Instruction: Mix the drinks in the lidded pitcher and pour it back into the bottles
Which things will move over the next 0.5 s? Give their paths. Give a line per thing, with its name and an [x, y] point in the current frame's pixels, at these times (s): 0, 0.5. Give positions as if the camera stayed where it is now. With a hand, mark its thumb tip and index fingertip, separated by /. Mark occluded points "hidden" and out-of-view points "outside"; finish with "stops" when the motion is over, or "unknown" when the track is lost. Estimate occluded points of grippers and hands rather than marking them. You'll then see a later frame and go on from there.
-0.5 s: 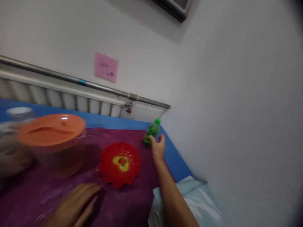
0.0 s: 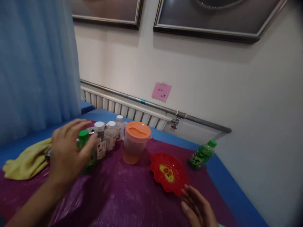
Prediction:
right hand: [184, 198]/[187, 185] outside/[156, 186]

